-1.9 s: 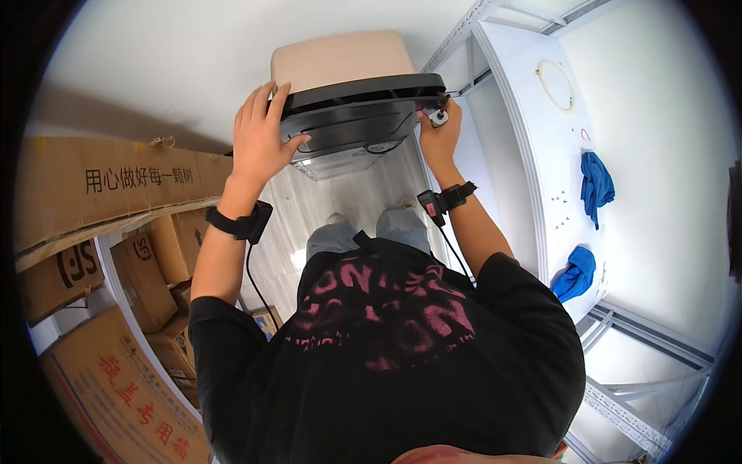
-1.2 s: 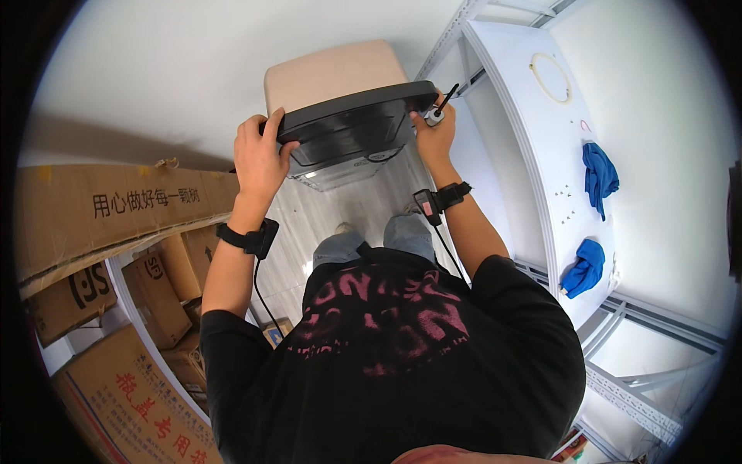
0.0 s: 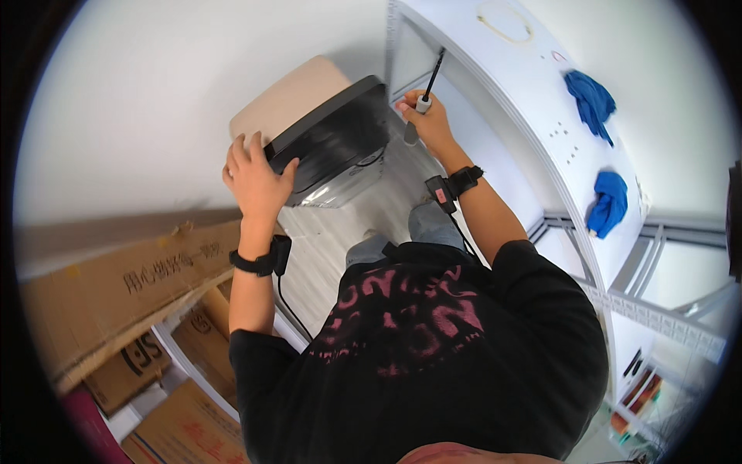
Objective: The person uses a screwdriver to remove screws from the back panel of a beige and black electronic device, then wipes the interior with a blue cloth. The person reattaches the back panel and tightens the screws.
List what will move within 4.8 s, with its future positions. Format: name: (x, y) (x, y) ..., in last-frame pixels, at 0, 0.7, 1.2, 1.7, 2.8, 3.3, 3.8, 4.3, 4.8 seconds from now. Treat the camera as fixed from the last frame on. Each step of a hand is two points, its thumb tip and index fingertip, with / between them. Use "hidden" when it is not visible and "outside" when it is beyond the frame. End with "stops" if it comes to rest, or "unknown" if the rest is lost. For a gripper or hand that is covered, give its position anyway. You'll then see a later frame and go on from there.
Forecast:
gray-handled screwdriver: (423, 104) (594, 168) (601, 174) (589, 155) (446, 176) (385, 189) (362, 187) (351, 180) (349, 179)
small metal screw: (560, 124) (560, 124) (563, 114) (566, 102) (384, 131) (330, 137) (309, 137) hidden hidden
left hand: (286, 159)/(258, 133) (551, 126)/(555, 120) (555, 130)/(555, 126) (565, 99)/(567, 102) (379, 128)/(386, 131) (303, 149)/(299, 128) (300, 143)/(296, 125) stops
right hand: (401, 107)/(406, 97) (596, 174)/(589, 166) (599, 190)/(597, 174) (593, 182)/(594, 157) (464, 206)/(464, 179) (402, 216)/(402, 195) (377, 217)/(379, 196) (368, 218)/(376, 183) (373, 204)/(388, 183)

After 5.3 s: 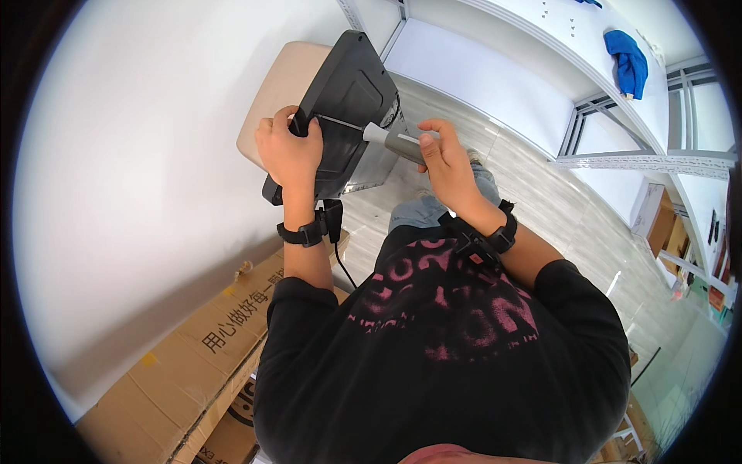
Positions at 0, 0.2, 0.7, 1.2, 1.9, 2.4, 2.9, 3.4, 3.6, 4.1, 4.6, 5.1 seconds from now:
gray-handled screwdriver: (376, 133) (375, 132) (373, 129) (373, 130) (504, 78) (604, 72) (604, 58) (576, 33) (558, 31) (482, 76) (431, 81) (416, 74)
small metal screw: (572, 20) (572, 20) (572, 20) (572, 20) (572, 20) (572, 20) (570, 22) outside outside (418, 44) (371, 43) hidden
left hand: (312, 122)/(296, 110) (311, 121)/(296, 109) (309, 120)/(295, 109) (311, 121)/(296, 109) (367, 70)/(353, 56) (558, 23)/(559, 15) (566, 22)/(563, 20) outside outside (403, 46)/(412, 44) (356, 47)/(345, 23) (354, 52)/(355, 33)
right hand: (416, 151)/(425, 129) (419, 144)/(432, 123) (412, 145)/(428, 122) (411, 151)/(413, 132) (535, 109)/(518, 100) (617, 100)/(611, 84) (617, 79)/(611, 68) (597, 51)/(587, 39) (583, 50)/(572, 36) (515, 84)/(497, 76) (461, 94)/(450, 83) (440, 95)/(434, 78)

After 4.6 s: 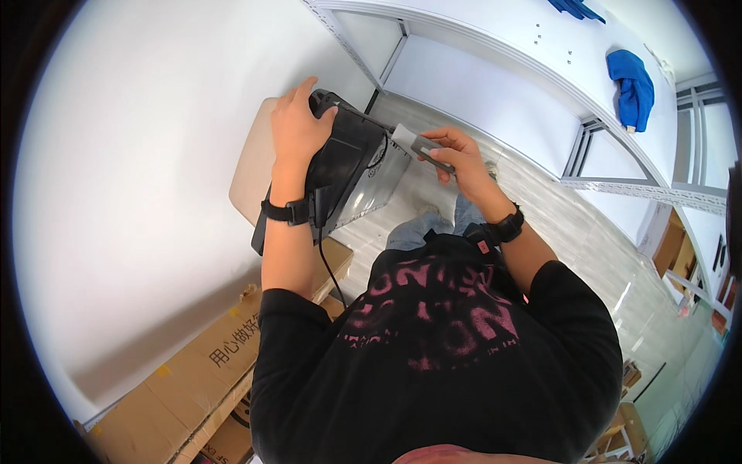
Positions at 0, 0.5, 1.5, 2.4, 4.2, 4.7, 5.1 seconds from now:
gray-handled screwdriver: (403, 137) (388, 129) (389, 118) (386, 120) (576, 103) (610, 109) (582, 78)
small metal screw: (569, 52) (569, 52) (569, 52) (569, 52) (569, 52) (564, 57) (537, 15)
left hand: (329, 103)/(316, 79) (330, 105)/(330, 85) (330, 104)/(330, 87) (331, 103)/(331, 87) (507, 45)/(506, 32) (559, 57)/(556, 51) (524, 14)/(530, 17)
right hand: (434, 151)/(423, 137) (413, 151)/(408, 132) (430, 135)/(443, 113) (422, 139)/(436, 112) (590, 134)/(576, 124) (622, 136)/(613, 125) (604, 105)/(594, 87)

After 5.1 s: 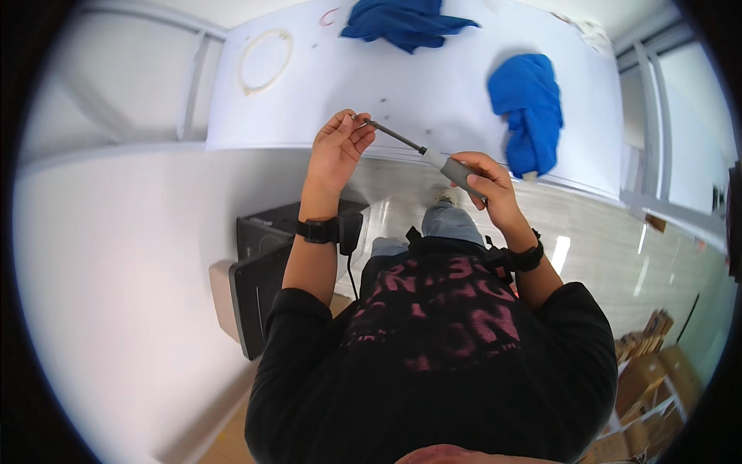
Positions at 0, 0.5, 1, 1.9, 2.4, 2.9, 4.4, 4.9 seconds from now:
gray-handled screwdriver: (435, 158) (350, 202) (349, 246) (322, 262) (311, 263) (310, 260) (312, 261) (403, 227)
small metal screw: (355, 116) (286, 204) (295, 245) hidden hidden hidden hidden hidden
left hand: (347, 116)/(355, 113) (285, 202)/(291, 199) (295, 241)/(300, 239) (266, 252)/(264, 250) (268, 248)/(265, 247) (271, 245)/(270, 247) (275, 241)/(273, 241) (323, 212)/(318, 203)
right hand: (470, 178)/(455, 158) (385, 204)/(367, 193) (374, 249)/(364, 238) (342, 267)/(337, 260) (332, 271)/(328, 259) (332, 266)/(331, 254) (335, 267)/(339, 254) (421, 258)/(421, 242)

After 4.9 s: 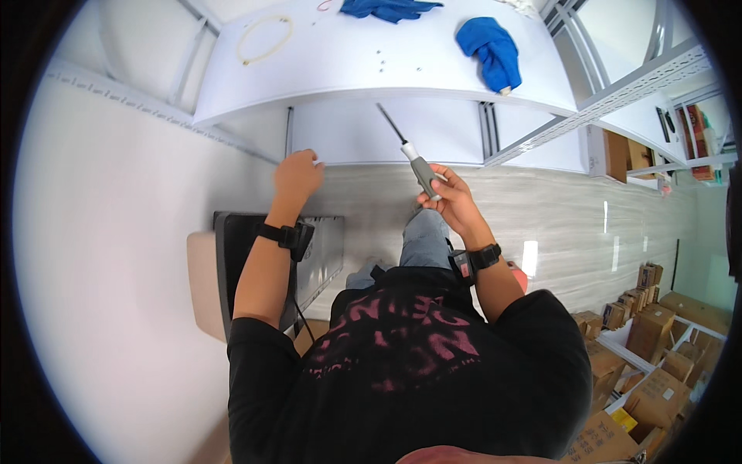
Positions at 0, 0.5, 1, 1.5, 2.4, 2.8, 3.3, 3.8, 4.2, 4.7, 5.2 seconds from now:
gray-handled screwdriver: (410, 153) (478, 110) (442, 108) (378, 149) (339, 230) (335, 227) (329, 222) stops
small metal screw: (419, 68) (419, 68) (386, 79) (319, 165) (300, 223) (295, 221) (295, 221) hidden hidden hidden hidden
left hand: (322, 164)/(315, 158) (416, 79)/(411, 72) (372, 86)/(379, 91) (308, 174)/(315, 172) (296, 226)/(299, 223) (292, 225)/(295, 223) (292, 229)/(296, 226) (293, 232)/(299, 230) (295, 234)/(304, 234) (290, 221)/(288, 212) (290, 225)/(284, 226)
right hand: (434, 179)/(428, 169) (500, 131)/(484, 118) (462, 111)/(453, 107) (398, 143)/(389, 140) (356, 239)/(354, 228) (351, 235)/(348, 224) (347, 231)/(343, 216) (352, 221)/(355, 206) (352, 224)/(356, 209) (351, 224)/(349, 210) (349, 224)/(351, 214)

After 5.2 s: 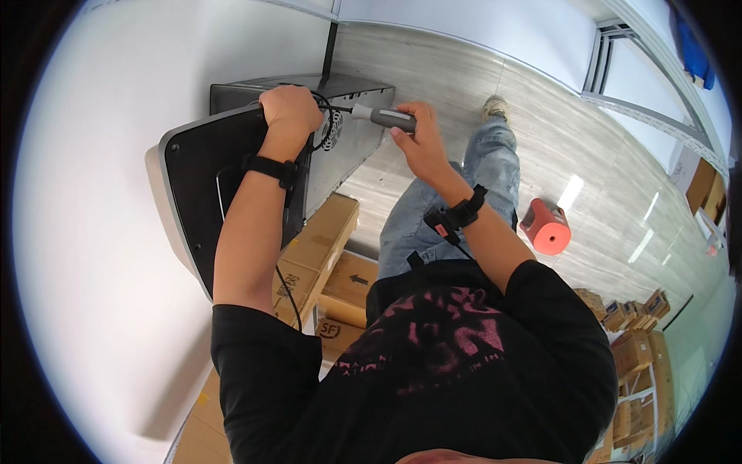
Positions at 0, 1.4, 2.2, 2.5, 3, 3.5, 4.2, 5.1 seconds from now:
gray-handled screwdriver: (362, 113) (365, 112) (573, 48) (625, 21) outside outside (308, 278) (292, 316)
small metal screw: hidden hidden hidden hidden outside (256, 7) (243, 311) (240, 297)
left hand: (306, 110)/(299, 108) (308, 106)/(300, 105) (378, 27)/(371, 19) outside outside (256, 32)/(272, 15) (240, 292)/(245, 293) (236, 284)/(242, 278)
right hand: (394, 125)/(401, 110) (406, 106)/(404, 115) (619, 103)/(604, 99) (658, 81)/(632, 52) (660, 44)/(641, 19) (554, 10)/outside (350, 286)/(321, 265) (327, 331)/(309, 320)

